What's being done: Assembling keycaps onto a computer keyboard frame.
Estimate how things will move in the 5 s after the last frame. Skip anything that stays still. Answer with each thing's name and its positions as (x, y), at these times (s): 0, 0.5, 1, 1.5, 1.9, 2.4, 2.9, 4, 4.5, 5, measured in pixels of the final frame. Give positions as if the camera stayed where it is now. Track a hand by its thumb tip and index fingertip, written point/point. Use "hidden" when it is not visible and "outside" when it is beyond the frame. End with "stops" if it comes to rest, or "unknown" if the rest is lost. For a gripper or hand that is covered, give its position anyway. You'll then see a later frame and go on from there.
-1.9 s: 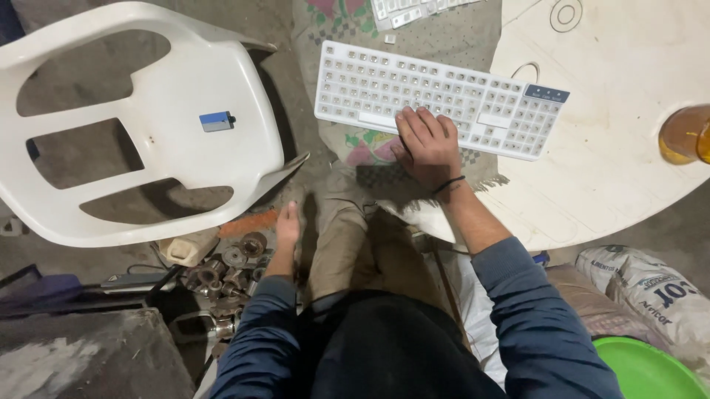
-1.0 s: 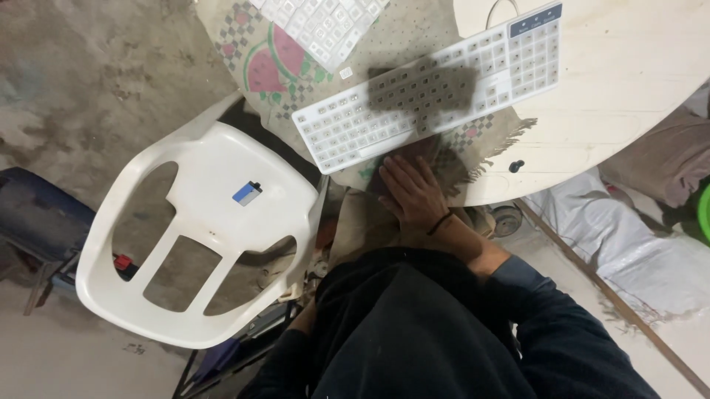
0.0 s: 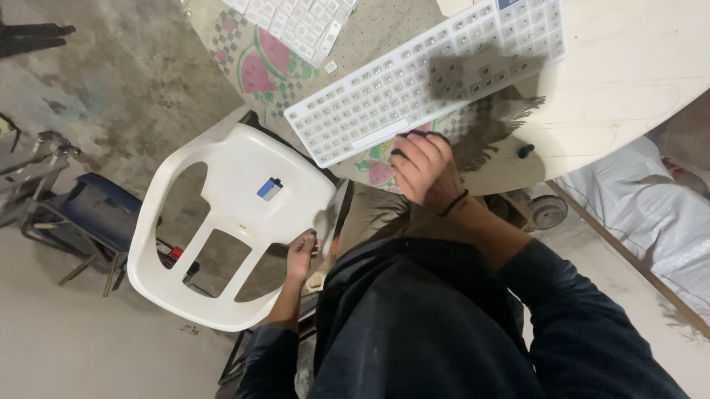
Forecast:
small white square keycap: (331, 67) (331, 67) (331, 67) (329, 93) (328, 119) (326, 157) (376, 154) (323, 176) (306, 132) (286, 80)
left hand: (313, 235)/(318, 235) (326, 223)/(327, 218) (313, 130)/(308, 119) (317, 88)/(306, 86) (306, 96)/(300, 94) (324, 168)/(322, 142) (380, 159)/(385, 146) (349, 174)/(334, 148) (342, 200)/(343, 188) (305, 191)/(340, 204)
right hand: (397, 170)/(392, 157) (404, 165)/(400, 146) (426, 176)/(420, 164) (440, 168)/(433, 163) (439, 165)/(432, 163) (436, 162)/(428, 161) (387, 159)/(383, 132) (360, 165)/(359, 160) (346, 194)/(334, 189) (343, 63)/(336, 52)

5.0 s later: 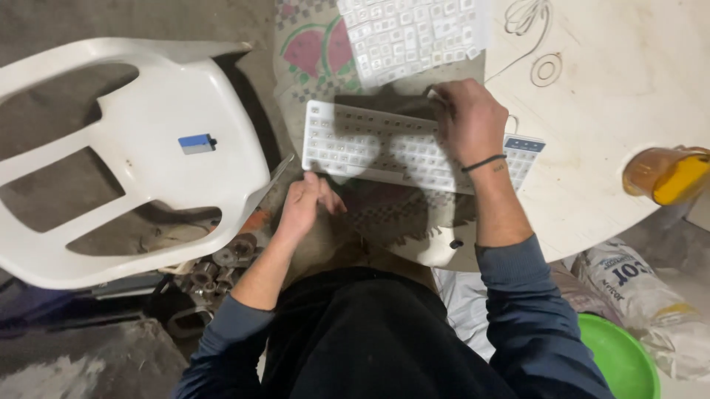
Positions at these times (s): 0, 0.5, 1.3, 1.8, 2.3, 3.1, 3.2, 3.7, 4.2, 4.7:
small white square keycap: (432, 94) (443, 93) (465, 92) (465, 92) (465, 92) (465, 92) (465, 92) (465, 92) (465, 92) hidden
small white square keycap: (473, 52) (473, 52) (492, 49) (478, 92) (471, 79) (479, 92) (480, 94) (480, 94) (480, 94) hidden
long white keycap: hidden hidden hidden hidden hidden (402, 79) (413, 99) (428, 170) (411, 224) (432, 217)
left hand: (308, 175)/(329, 206) (337, 196)/(342, 188) (348, 202)/(348, 190) (372, 190)/(372, 179) (377, 194)/(378, 182) (375, 165)/(376, 147) (378, 158)/(376, 135) (425, 180)/(436, 160) (404, 227)/(406, 219) (418, 211)/(410, 177)
right hand: (436, 102)/(439, 90) (440, 99)/(434, 81) (489, 62)/(495, 49) (482, 94)/(473, 85) (469, 83)/(470, 66) (407, 89)/(409, 76) (416, 109)/(414, 97) (431, 178)/(426, 169) (411, 231)/(415, 220) (436, 222)/(437, 211)

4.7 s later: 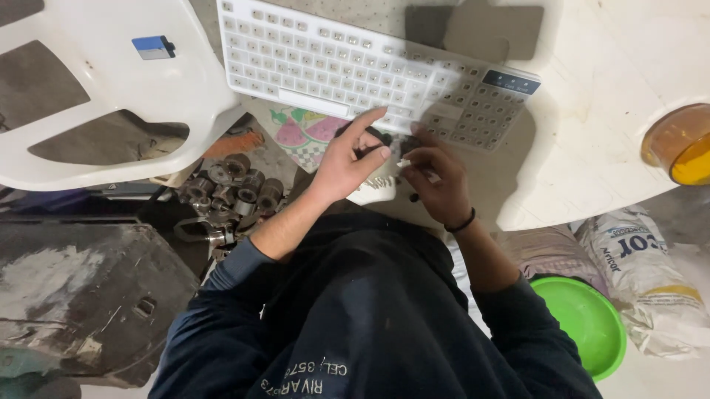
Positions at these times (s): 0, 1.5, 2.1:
long white keycap: (405, 163) (437, 146) (433, 139)
left hand: (386, 153)/(382, 109) (394, 125)/(398, 110) (393, 140)/(400, 120)
right hand: (409, 169)/(412, 156) (439, 151)/(437, 143) (437, 146)/(433, 131)

